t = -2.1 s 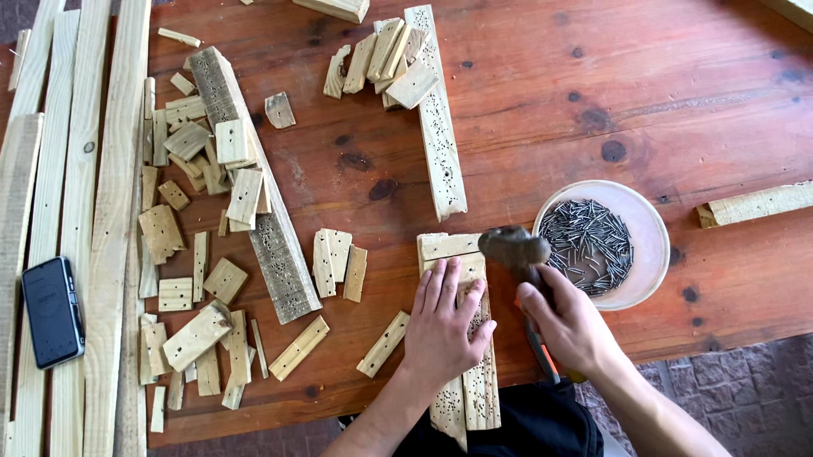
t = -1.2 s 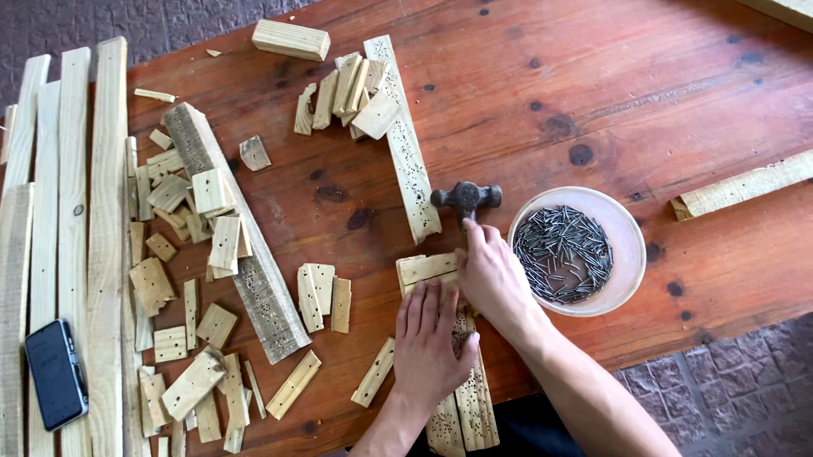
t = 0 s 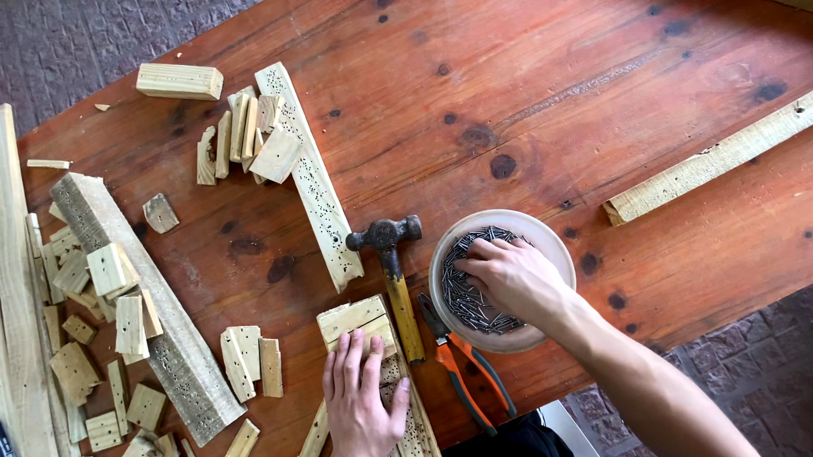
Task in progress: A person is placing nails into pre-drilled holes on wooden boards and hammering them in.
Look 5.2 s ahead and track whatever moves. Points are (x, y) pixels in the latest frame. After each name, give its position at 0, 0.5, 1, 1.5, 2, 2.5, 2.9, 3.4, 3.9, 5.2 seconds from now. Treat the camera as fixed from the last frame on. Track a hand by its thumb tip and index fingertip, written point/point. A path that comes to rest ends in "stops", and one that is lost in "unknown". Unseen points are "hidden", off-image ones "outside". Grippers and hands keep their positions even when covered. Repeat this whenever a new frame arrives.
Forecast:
ball-peen hammer with yellow handle: (394, 273) (394, 273) (394, 273) (394, 273) (394, 273) (394, 273) (394, 273) (392, 267) (389, 345) (393, 362)
small steel nail: hidden (471, 275) (474, 280) (357, 353) (350, 350) (343, 354) (373, 339) stops
left hand: (406, 379)/(376, 337) (404, 378)/(375, 336) (400, 380)/(373, 337) (333, 371)/(327, 350) (344, 370)/(325, 356) (345, 368)/(333, 363) (350, 376)/(344, 367) (371, 401)/(344, 357) (387, 413)/(357, 355) (378, 415)/(360, 369)
right hand: (468, 280)/(454, 267) (481, 275)/(476, 275) (479, 295)/(477, 287) (349, 366)/(349, 362) (345, 357)/(335, 361) (341, 364)/(332, 369) (376, 319)/(356, 303) (365, 274)/(393, 231) (369, 366)/(370, 325) (378, 391)/(372, 342)

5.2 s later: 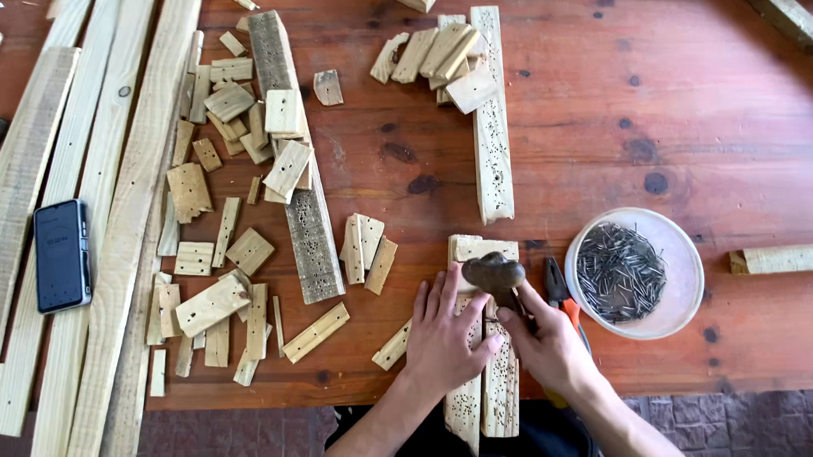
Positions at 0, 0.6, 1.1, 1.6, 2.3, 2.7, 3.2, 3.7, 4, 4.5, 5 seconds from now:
ball-peen hammer with yellow handle: (511, 305) (553, 297) (553, 235) (535, 235) stops
small tan wooden slat with drilled holes: (380, 265) (380, 265) (380, 265) (380, 265) (390, 273) (473, 313) (484, 311) (485, 312) (483, 307) (486, 299) (484, 298)
left hand: (497, 340)/(488, 296) (496, 336)/(488, 284) (472, 302)/(476, 277) (421, 349)/(397, 316) (391, 303)/(380, 297) (442, 323)/(454, 323) (472, 309)/(460, 302) (478, 324)/(466, 296) (483, 318)/(476, 294) (486, 314)/(488, 287) (495, 310)/(496, 295)
right hand: (506, 320)/(506, 278) (547, 308)/(552, 258) (543, 248)/(560, 218) (531, 249)/(547, 220) (508, 306)/(512, 288) (516, 327)/(509, 293) (506, 318)/(513, 305) (510, 321)/(515, 305) (507, 321)/(507, 300) (542, 333)/(541, 319) (576, 326)/(588, 302)

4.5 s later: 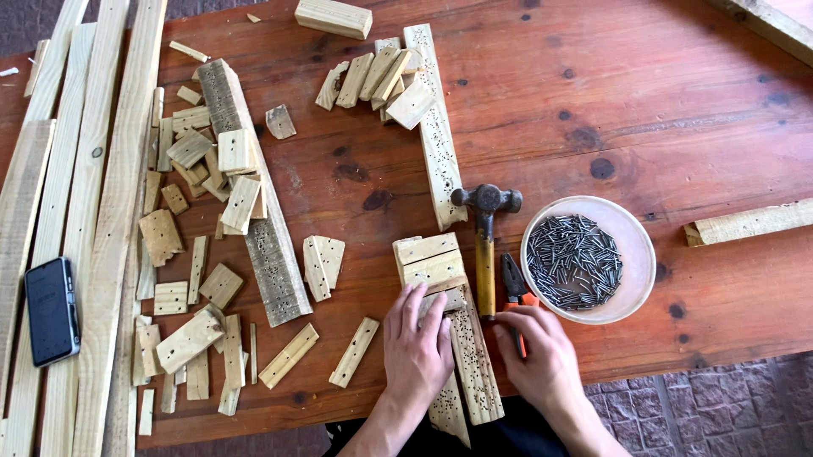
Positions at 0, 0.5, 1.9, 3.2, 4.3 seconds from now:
left hand: (441, 316)/(438, 290) (450, 311)/(451, 297) stops
right hand: (494, 329)/(493, 315) (528, 318)/(537, 293) (549, 286)/(548, 289) (537, 272)/(529, 255) (513, 300)/(512, 297)

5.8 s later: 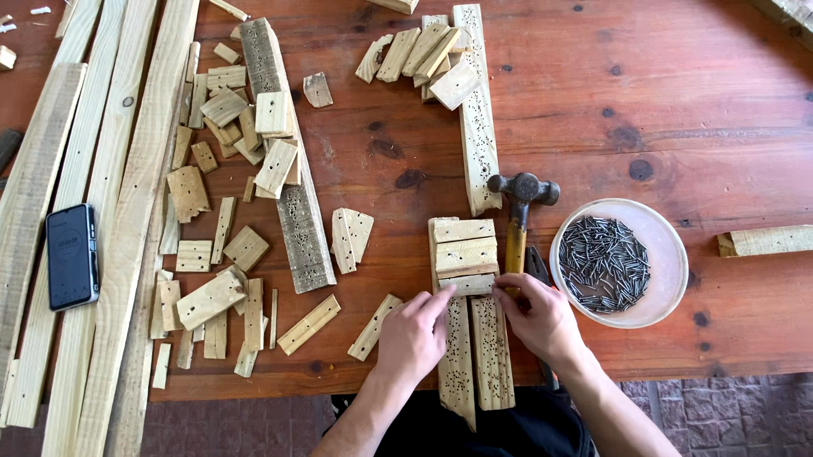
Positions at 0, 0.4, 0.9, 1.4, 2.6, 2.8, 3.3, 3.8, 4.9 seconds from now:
ball-peen hammer with yellow handle: (518, 228) (518, 228) (518, 228) (518, 228) (518, 228) (518, 228) (518, 228) (517, 229) (542, 325)
left hand: (445, 312)/(450, 288) (436, 323)/(450, 287) (433, 335)/(440, 289) (432, 334)/(449, 284) (419, 301)/(419, 277) (402, 292)/(407, 286) (484, 295)/(483, 288) (487, 292)/(484, 292) (484, 288)/(479, 302)
right hand: (496, 295)/(498, 285) (492, 293)/(493, 285) (491, 289)/(493, 283) (486, 287)/(489, 283) (486, 289)/(483, 288) (494, 292)/(487, 293) (492, 290)/(485, 285) (508, 236)/(511, 220) (533, 333)/(524, 310)

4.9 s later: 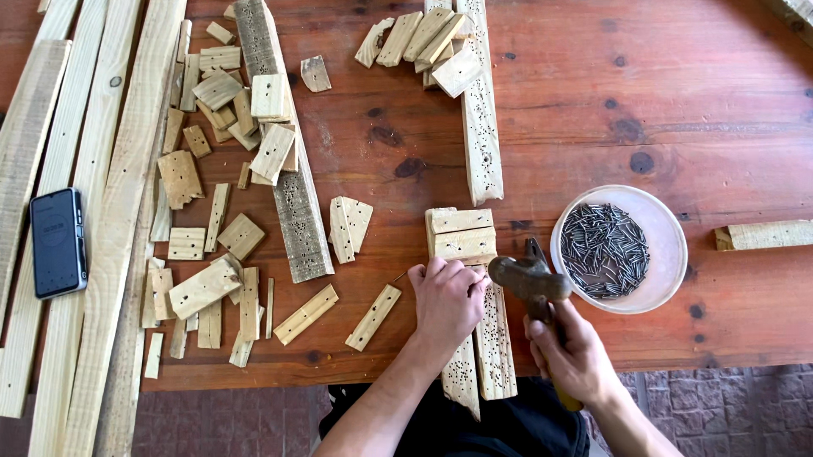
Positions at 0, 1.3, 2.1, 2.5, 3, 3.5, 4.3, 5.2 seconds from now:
ball-peen hammer with yellow handle: (542, 315) (530, 318) (571, 353) (565, 339) (542, 319) (606, 354) (570, 336) (548, 329)
small steel nail: (399, 278) hidden hidden hidden hidden hidden (392, 271) (422, 275)
left hand: (485, 278)/(479, 291) (466, 281)/(467, 283) (467, 286)/(465, 284) (464, 291)/(461, 260) (461, 280)/(463, 272) (463, 285)/(464, 267) (397, 272)/(401, 267) (418, 277)/(418, 274)
right hand: (535, 322)/(526, 300) (517, 329)/(523, 285) (561, 359)/(547, 351) (561, 352)/(547, 330) (530, 323)/(529, 285) (595, 352)/(583, 340) (568, 341)/(554, 321) (544, 335)/(537, 309)

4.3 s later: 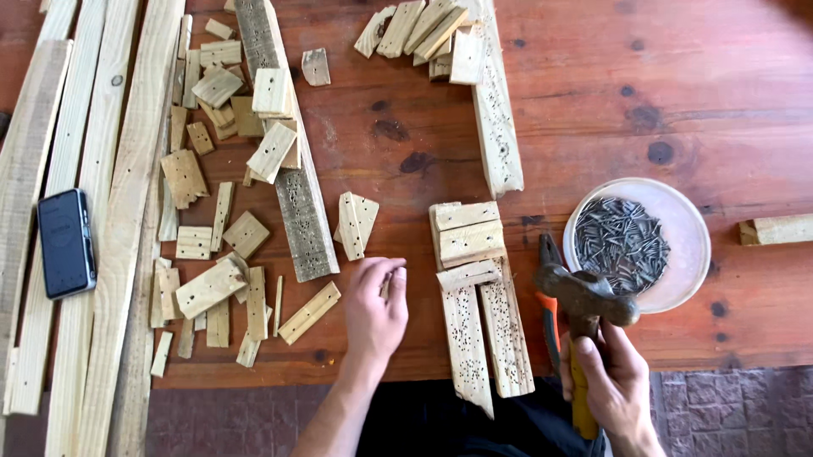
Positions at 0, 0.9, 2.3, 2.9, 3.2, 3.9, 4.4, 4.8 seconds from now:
ball-peen hammer with yellow handle: (584, 335) (560, 327) (556, 327) (547, 322) (532, 322) (513, 313) (507, 314) (529, 320)
small steel nail: (399, 267) (430, 270) (472, 268) (471, 273) (470, 272) (461, 270) (451, 272) hidden
left hand: (404, 268)/(408, 264) (425, 273)/(425, 270) (451, 273)/(473, 270) (471, 277)/(473, 274) (472, 275)/(466, 272) (471, 289)/(455, 265) (450, 285)/(453, 267) (453, 284)/(454, 267)
right hand: (582, 340)/(567, 319) (557, 333)/(550, 306) (550, 335)/(545, 299) (539, 332)/(539, 288) (524, 330)/(516, 293) (503, 321)/(496, 304) (498, 323)/(493, 291) (525, 340)/(543, 316)

